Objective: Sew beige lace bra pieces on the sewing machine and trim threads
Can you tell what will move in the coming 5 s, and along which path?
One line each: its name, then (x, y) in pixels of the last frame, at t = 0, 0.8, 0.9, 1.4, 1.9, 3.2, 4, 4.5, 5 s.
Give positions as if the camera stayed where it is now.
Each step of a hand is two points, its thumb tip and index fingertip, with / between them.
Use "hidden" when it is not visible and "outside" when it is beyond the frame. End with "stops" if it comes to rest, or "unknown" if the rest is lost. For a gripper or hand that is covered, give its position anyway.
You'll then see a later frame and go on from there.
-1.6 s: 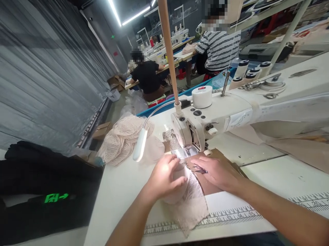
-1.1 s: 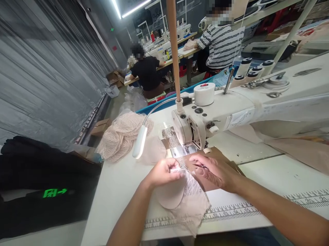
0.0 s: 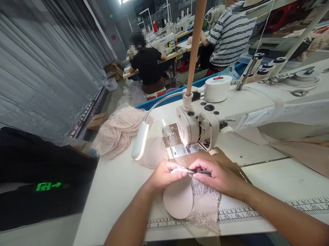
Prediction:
beige padded lace bra cup: (186, 197) (187, 200) (188, 201) (190, 204) (194, 202) (198, 219) (224, 204) (224, 215) (224, 215)
beige padded lace bra cup: (154, 152) (154, 152) (154, 152) (154, 152) (154, 152) (154, 152) (163, 179) (171, 196) (174, 203)
black thread snips: (202, 173) (202, 173) (202, 173) (201, 173) (206, 173) (201, 181) (213, 188) (191, 169) (193, 172)
left hand: (187, 175)/(189, 174) (187, 177)/(189, 178) (188, 177)/(188, 179) (191, 179)/(190, 181) (173, 173)/(171, 174) (197, 185)/(187, 191) (165, 161)/(164, 158) (169, 166)/(171, 165) (182, 175)/(180, 174)
right hand: (194, 174)/(191, 173) (195, 174)/(192, 174) (194, 175)/(192, 174) (192, 172)/(193, 176) (196, 176)/(197, 181) (193, 182)/(192, 185) (221, 187)/(220, 193) (181, 171)/(191, 177) (182, 172)/(184, 175)

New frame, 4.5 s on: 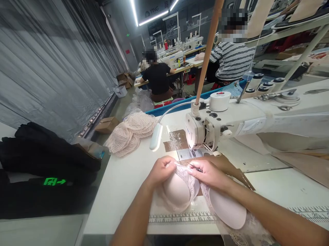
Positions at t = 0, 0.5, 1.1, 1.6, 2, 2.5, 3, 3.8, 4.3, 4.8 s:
beige padded lace bra cup: (178, 189) (181, 195) (183, 196) (184, 197) (183, 198) (184, 197) (184, 197) (182, 194) stops
left hand: (176, 165)/(178, 165) (188, 173)/(186, 174) (189, 175)/(189, 179) (190, 175)/(186, 181) (189, 176)/(186, 182) (189, 176)/(183, 182) (190, 175)/(191, 179) (184, 177)/(182, 171) (187, 174)/(184, 178) (188, 172)/(186, 175)
right hand: (187, 169)/(196, 176) (188, 170)/(190, 174) (190, 172)/(189, 173) (190, 170)/(192, 176) (190, 172)/(189, 174) (189, 172)/(190, 174) (189, 171)/(187, 168) (186, 172)/(194, 178) (193, 162)/(185, 161) (190, 169)/(188, 170)

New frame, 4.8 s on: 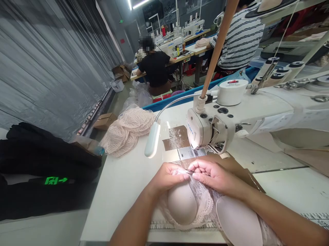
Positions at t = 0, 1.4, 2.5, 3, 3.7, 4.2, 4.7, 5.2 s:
beige padded lace bra cup: (184, 203) (186, 201) (188, 180) (186, 171) (186, 163) (184, 160) stops
black thread snips: (198, 173) (201, 173) (217, 170) (206, 174) (204, 171) (206, 171) (206, 170) (205, 173)
left hand: (190, 177)/(188, 178) (189, 174)/(188, 177) (182, 158)/(185, 150) (196, 173)/(197, 158) (192, 167)/(195, 157) (192, 166)/(199, 158) (191, 165)/(197, 157) (196, 170)/(202, 164)
right hand: (192, 173)/(190, 173) (193, 176)/(192, 172) (212, 175)/(225, 178) (215, 173)/(200, 165) (215, 171)/(200, 162) (217, 173)/(200, 165) (212, 167)/(200, 160) (215, 171)/(199, 164)

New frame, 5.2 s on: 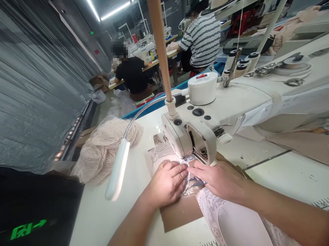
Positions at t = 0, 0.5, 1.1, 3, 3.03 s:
beige padded lace bra cup: (238, 223) (238, 223) (238, 223) (183, 210) (176, 215)
beige padded lace bra cup: (172, 171) (172, 170) (173, 170) (139, 222) (132, 226)
black thread snips: (197, 182) (196, 178) (198, 182) (192, 198) (182, 200)
left hand: (187, 182)/(193, 172) (189, 183)/(191, 169) (188, 181)/(191, 169) (130, 212)/(126, 214) (123, 213)/(120, 215)
right hand: (208, 177)/(189, 172) (204, 172)/(189, 166) (209, 176)/(191, 173) (184, 201)/(181, 202) (172, 202)/(171, 205)

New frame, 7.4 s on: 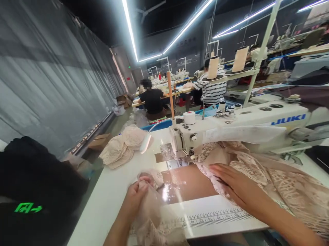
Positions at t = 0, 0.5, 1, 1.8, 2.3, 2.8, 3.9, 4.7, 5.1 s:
black thread snips: hidden hidden (188, 198) (162, 203) (213, 181) (224, 188) stops
beige lace and mesh piece: (152, 202) (153, 210) (146, 214) (145, 204) (146, 193) (150, 192) (185, 212) (176, 235) (180, 223)
beige lace and mesh piece: (150, 222) (156, 235) (146, 239) (142, 241) (116, 228) (116, 212) (120, 198) stops
left hand: (148, 184)/(149, 181) (149, 187)/(148, 177) (157, 213)/(159, 183) (156, 232)/(162, 192) (120, 193)/(126, 174) (133, 205)/(140, 201) (153, 229)/(146, 192) (162, 243)/(179, 238) (171, 207)/(177, 211)
right hand: (221, 182)/(208, 170) (196, 160)/(192, 163) (178, 203)/(171, 193) (154, 205)/(156, 213) (213, 188)/(207, 179) (164, 219)/(154, 202) (188, 233)/(187, 231) (179, 217)/(185, 222) (177, 208)/(172, 186)

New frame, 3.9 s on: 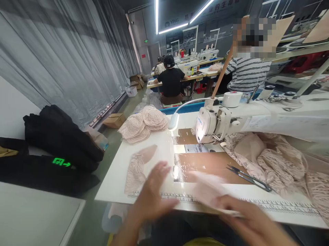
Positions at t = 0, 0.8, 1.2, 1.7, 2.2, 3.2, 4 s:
beige lace and mesh piece: (211, 191) (204, 208) (206, 200) (194, 187) (197, 185) (204, 172) (196, 194)
left hand: (175, 198)/(169, 167) (193, 212)/(205, 211) (197, 185)/(201, 189) (182, 168)/(185, 180) (186, 174)/(183, 188) (194, 206)/(185, 216) (189, 186)/(189, 182)
right hand: (215, 210)/(211, 208) (208, 194)/(212, 200) (203, 187)/(195, 168) (220, 193)/(216, 185) (209, 183)/(212, 191) (209, 160)/(216, 172) (191, 180)/(196, 188)

